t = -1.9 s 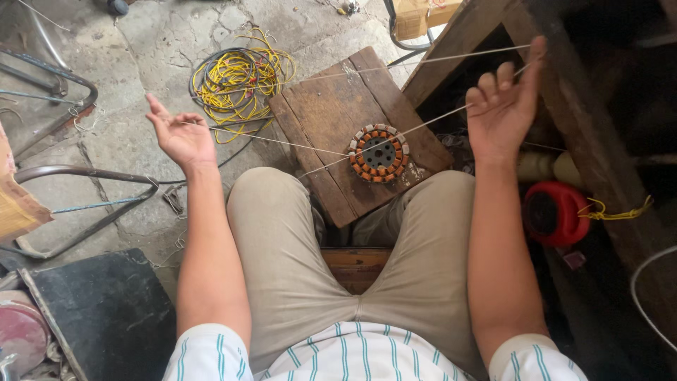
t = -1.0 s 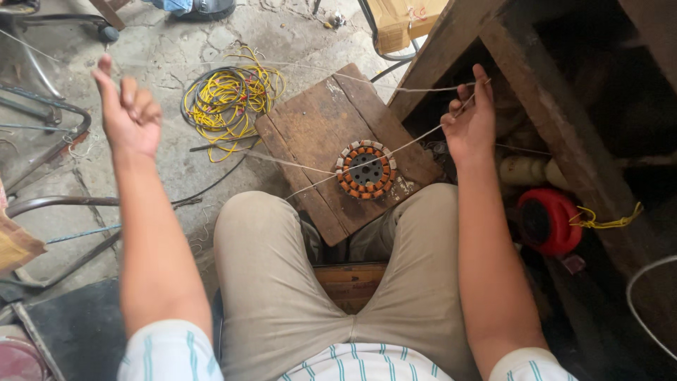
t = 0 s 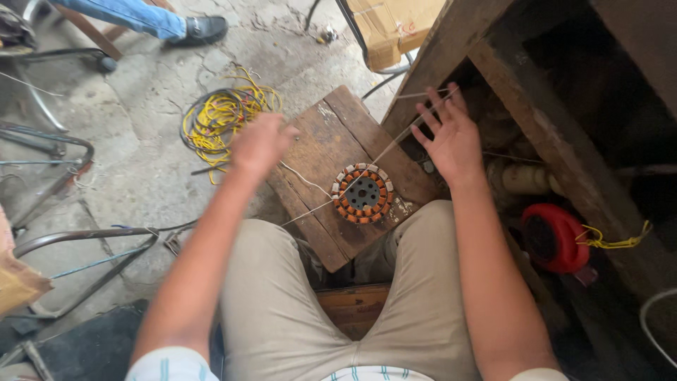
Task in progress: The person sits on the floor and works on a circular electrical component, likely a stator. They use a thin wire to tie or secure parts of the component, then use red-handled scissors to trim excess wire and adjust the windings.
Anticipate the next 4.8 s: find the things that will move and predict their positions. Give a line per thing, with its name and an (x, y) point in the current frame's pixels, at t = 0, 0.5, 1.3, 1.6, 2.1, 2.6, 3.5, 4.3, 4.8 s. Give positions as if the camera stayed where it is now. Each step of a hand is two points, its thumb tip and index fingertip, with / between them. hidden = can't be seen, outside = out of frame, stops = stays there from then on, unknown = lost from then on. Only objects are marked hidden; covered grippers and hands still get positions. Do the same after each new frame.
thin white tying string: (391, 145) (348, 184) (372, 191) (336, 196) (357, 185) (327, 159) (334, 135) (334, 133) (324, 135)
left hand: (294, 134)/(280, 124) (329, 200)/(342, 168) (323, 206)/(331, 169) (322, 206)/(332, 177) (330, 199)/(330, 164) (322, 168)/(326, 178) (283, 128)/(292, 146) (293, 132)/(299, 147) (299, 136)/(304, 149)
right hand: (444, 111)/(443, 96) (376, 175)/(368, 166) (430, 144)/(434, 122) (353, 197)/(355, 190) (385, 148)/(388, 141) (419, 139)/(416, 134) (380, 179)/(373, 176) (456, 213)/(485, 205) (393, 191)/(400, 167)

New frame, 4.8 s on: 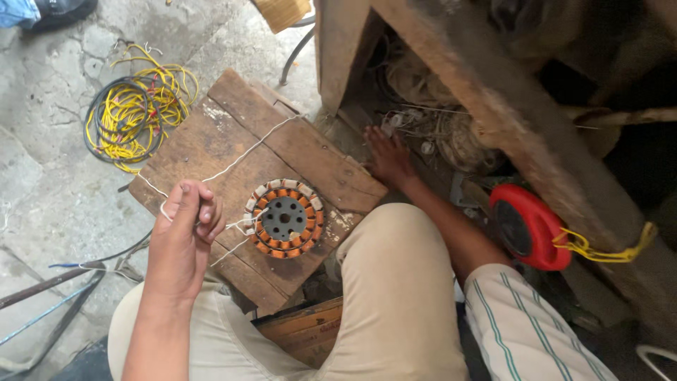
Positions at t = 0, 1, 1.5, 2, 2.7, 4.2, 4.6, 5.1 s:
thin white tying string: (227, 168) (234, 160) (233, 161) (245, 158) (323, 181) (303, 200) (315, 182) (295, 198)
left hand: (189, 185)/(204, 198) (195, 183)/(210, 197) (194, 181)/(210, 193) (206, 174)/(224, 177) (228, 186)/(230, 174) (257, 212)/(260, 204) (248, 208)/(250, 202) (246, 204)/(245, 198)
right hand: (365, 164)/(368, 133) (393, 163)/(407, 134) (379, 160)/(390, 125) (403, 108)/(390, 90) (417, 89)/(410, 101) (354, 151)/(353, 143) (391, 125)/(388, 121) (339, 165)/(340, 157)

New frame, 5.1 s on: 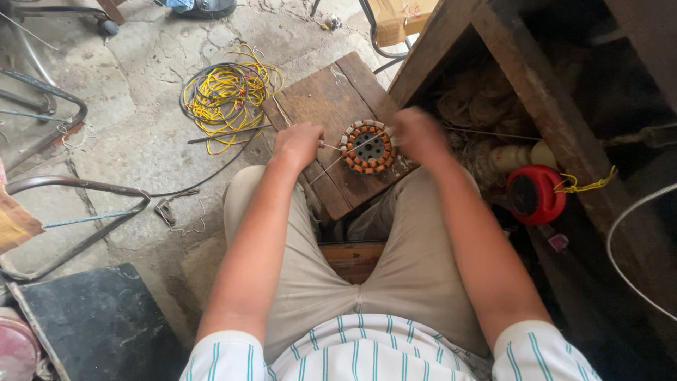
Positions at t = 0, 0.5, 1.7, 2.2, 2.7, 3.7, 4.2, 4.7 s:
thin white tying string: (360, 146) (336, 160) (339, 160) (363, 146) (390, 134) (345, 154) (376, 140) (377, 137)
left hand: (321, 143)/(319, 140) (319, 144)/(319, 141) (322, 141)/(322, 139) (324, 139)/(327, 127) stops
right hand: (401, 127)/(404, 121) (370, 147)/(368, 139) (364, 151)/(365, 140) (417, 121)/(414, 108) (455, 101)/(462, 94) (374, 145)/(370, 134) (423, 113)/(422, 97) (452, 93)/(453, 91)

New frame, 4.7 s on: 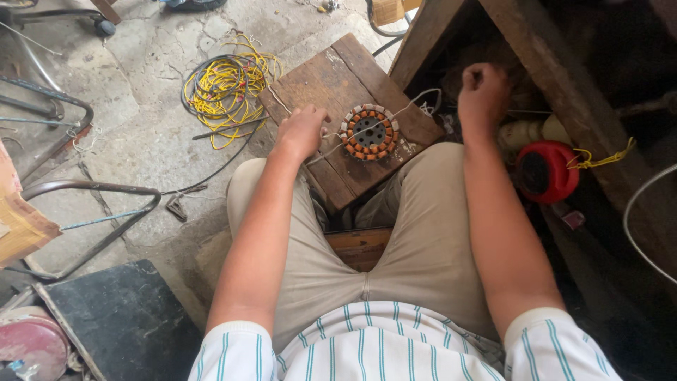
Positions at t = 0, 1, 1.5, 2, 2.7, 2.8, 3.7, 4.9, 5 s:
left hand: (323, 133)/(326, 120) (335, 148)/(331, 141) (334, 151)/(331, 146) (332, 144)/(325, 143) (333, 142)/(328, 141) (333, 143)/(327, 141) (338, 148)/(335, 144) stops
right hand: (452, 73)/(453, 71) (431, 95)/(430, 78) (394, 114)/(395, 109) (425, 81)/(428, 78) (402, 102)/(401, 101) (449, 74)/(447, 68) (404, 106)/(398, 91) (400, 115)/(403, 111) (404, 111)/(407, 107)

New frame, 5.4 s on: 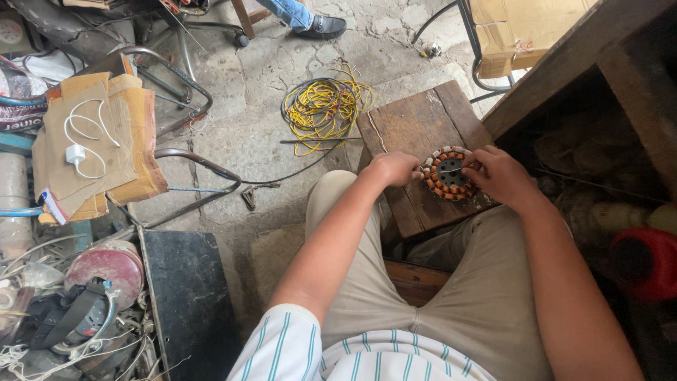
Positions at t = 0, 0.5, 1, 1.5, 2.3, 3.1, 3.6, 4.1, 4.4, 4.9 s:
round stator with copper windings: (451, 173) (451, 173) (451, 173) (446, 172) (446, 164) (446, 164) (437, 162) (439, 167) stops
thin white tying string: (450, 170) (450, 171) (448, 170) (378, 137) (373, 134) (398, 119) (384, 110) (414, 138) (413, 143) (407, 137)
left hand: (421, 177)/(415, 172) (421, 178)/(415, 172) (420, 179)/(414, 173) (419, 180)/(414, 172) (413, 175)/(402, 171) (419, 172)/(415, 126) (419, 137)/(415, 114) (411, 118)/(404, 104) (410, 114)/(397, 99) (404, 110)/(392, 96)
right hand: (464, 173)/(467, 165) (465, 173)/(466, 165) (464, 172)/(466, 163) (449, 188)/(447, 146) (509, 131)/(513, 129) (541, 128)/(575, 115) (434, 195)/(454, 130) (432, 203)/(447, 139) (433, 204)/(447, 141) (436, 206)/(452, 136)

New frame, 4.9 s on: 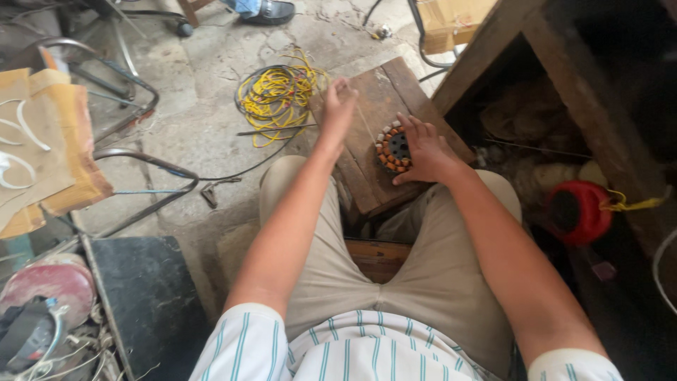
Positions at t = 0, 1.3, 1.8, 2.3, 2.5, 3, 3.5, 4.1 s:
round stator with copper windings: (396, 147) (410, 154) (410, 154) (376, 135) (340, 133) (334, 132) (326, 115) (212, 32)
thin white tying string: (362, 119) (339, 126) (339, 126) (339, 82) (331, 93) (336, 95) (348, 83) (291, 59)
left hand: (355, 91)/(344, 79) (416, 186)/(405, 129) (410, 183)/(404, 127) (348, 141)/(337, 95) (339, 124)/(319, 99) (357, 155)/(314, 105) (345, 137)/(316, 91) (233, 45)/(182, 11)
right hand: (394, 182)/(403, 113) (407, 164)/(426, 129) (402, 162)/(416, 127) (374, 160)/(400, 150) (357, 155)/(355, 159) (374, 175)/(373, 160) (379, 168)/(380, 157) (372, 158)/(377, 154)

